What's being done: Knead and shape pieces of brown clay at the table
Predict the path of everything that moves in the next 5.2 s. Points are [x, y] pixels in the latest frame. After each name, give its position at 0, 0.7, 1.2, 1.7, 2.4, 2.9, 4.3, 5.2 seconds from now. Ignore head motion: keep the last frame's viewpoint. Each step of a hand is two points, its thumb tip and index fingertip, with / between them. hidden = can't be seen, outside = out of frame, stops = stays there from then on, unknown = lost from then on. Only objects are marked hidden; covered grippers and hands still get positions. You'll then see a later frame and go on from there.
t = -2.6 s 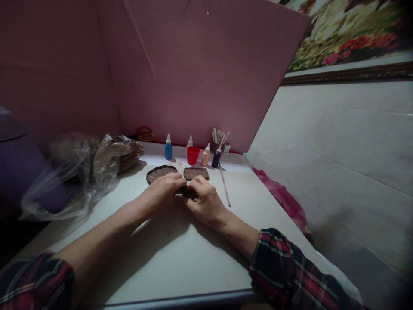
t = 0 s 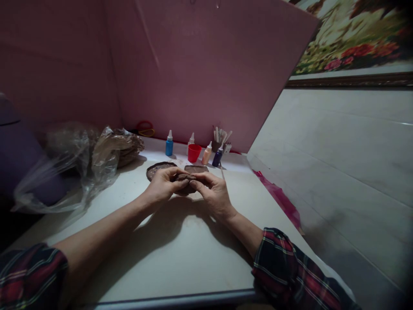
lump of brown clay: [185, 185] [190, 187] [183, 188] [182, 188] [180, 187] [198, 189] [190, 186] [194, 184]
left hand: [194, 180]/[192, 177] [174, 156]/[172, 156] [161, 153]/[159, 154] [164, 158]/[160, 156] [164, 162]/[161, 156] [166, 162]/[162, 156] [194, 184]/[193, 179] [192, 182]/[193, 176]

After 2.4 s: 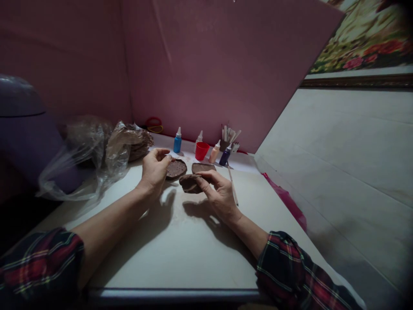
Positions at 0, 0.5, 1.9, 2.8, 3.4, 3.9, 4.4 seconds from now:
lump of brown clay: [190, 183] [207, 187] [200, 183] [203, 181] [195, 185] [195, 181] [196, 179]
left hand: [174, 158]/[171, 152] [176, 158]/[172, 152] [204, 181]/[203, 175] [201, 179]/[202, 173] [196, 183]/[198, 179] [200, 171]/[199, 173] [204, 177]/[198, 171]
right hand: [197, 181]/[193, 177] [209, 179]/[208, 180] [202, 176]/[193, 173] [207, 172]/[199, 181] [199, 180]/[192, 183] [202, 179]/[197, 172] [198, 182]/[198, 169]

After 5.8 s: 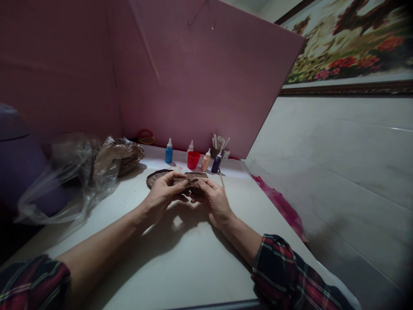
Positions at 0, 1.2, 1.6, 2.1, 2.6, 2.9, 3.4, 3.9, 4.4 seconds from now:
lump of brown clay: [192, 187] [174, 182] [187, 190] [184, 190] [193, 186] [193, 188] [193, 188] [192, 186] [190, 184]
left hand: [190, 182]/[187, 179] [185, 183]/[182, 177] [189, 185]/[185, 180] [191, 195]/[194, 184] [193, 189]/[190, 177] [192, 187]/[186, 181] [189, 190]/[185, 181] [193, 191]/[196, 175] [191, 188]/[193, 172]
right hand: [199, 180]/[195, 180] [203, 176]/[200, 177] [194, 185]/[187, 182] [190, 191]/[183, 187] [196, 183]/[191, 177] [193, 187]/[191, 178] [195, 188]/[191, 178] [189, 201]/[195, 171] [189, 195]/[194, 171]

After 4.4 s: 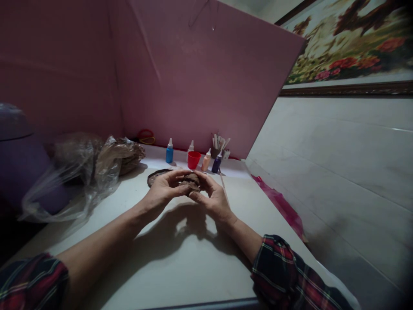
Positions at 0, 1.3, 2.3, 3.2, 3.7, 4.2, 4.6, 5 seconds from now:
left hand: [192, 187]/[194, 171] [196, 188]/[197, 178] [196, 184]/[197, 176] [193, 182]/[190, 175] [194, 185]/[192, 183] [195, 183]/[191, 173] [195, 189]/[194, 183] [195, 189]/[195, 179]
right hand: [190, 194]/[194, 171] [201, 180]/[197, 177] [198, 183]/[194, 177] [203, 178]/[200, 178] [194, 186]/[191, 181] [197, 184]/[194, 181] [193, 186]/[193, 179] [198, 183]/[198, 182]

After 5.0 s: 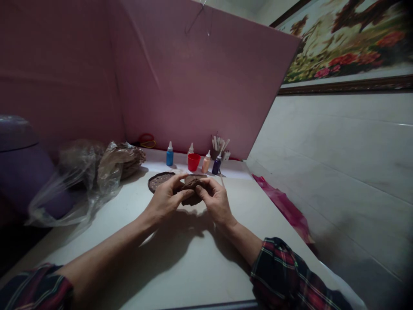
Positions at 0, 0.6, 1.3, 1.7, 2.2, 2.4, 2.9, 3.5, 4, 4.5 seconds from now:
lump of brown clay: [192, 191] [189, 197] [189, 200] [187, 190] [188, 198] [191, 193] [189, 202] [187, 199] [185, 191] [192, 194]
left hand: [194, 192]/[193, 181] [193, 192]/[192, 192] [190, 189]/[191, 188] [192, 190]/[191, 184] [193, 195]/[193, 190] [193, 191]/[192, 181] [189, 196]/[193, 192] [188, 195]/[189, 195] [189, 190]/[189, 187] [192, 193]/[192, 181]

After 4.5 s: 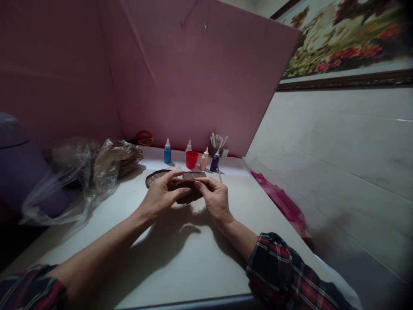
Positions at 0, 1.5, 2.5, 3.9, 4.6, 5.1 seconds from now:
lump of brown clay: [188, 191] [187, 194] [182, 203] [185, 202] [185, 201] [184, 194]
left hand: [189, 190]/[189, 178] [188, 185]/[185, 177] [184, 188]/[187, 189] [187, 191]/[190, 191] [185, 191]/[187, 190] [183, 176]/[187, 184]
right hand: [195, 182]/[193, 181] [190, 187]/[191, 185] [186, 193]/[186, 191] [188, 190]/[187, 188] [186, 190]/[186, 188] [191, 186]/[191, 186]

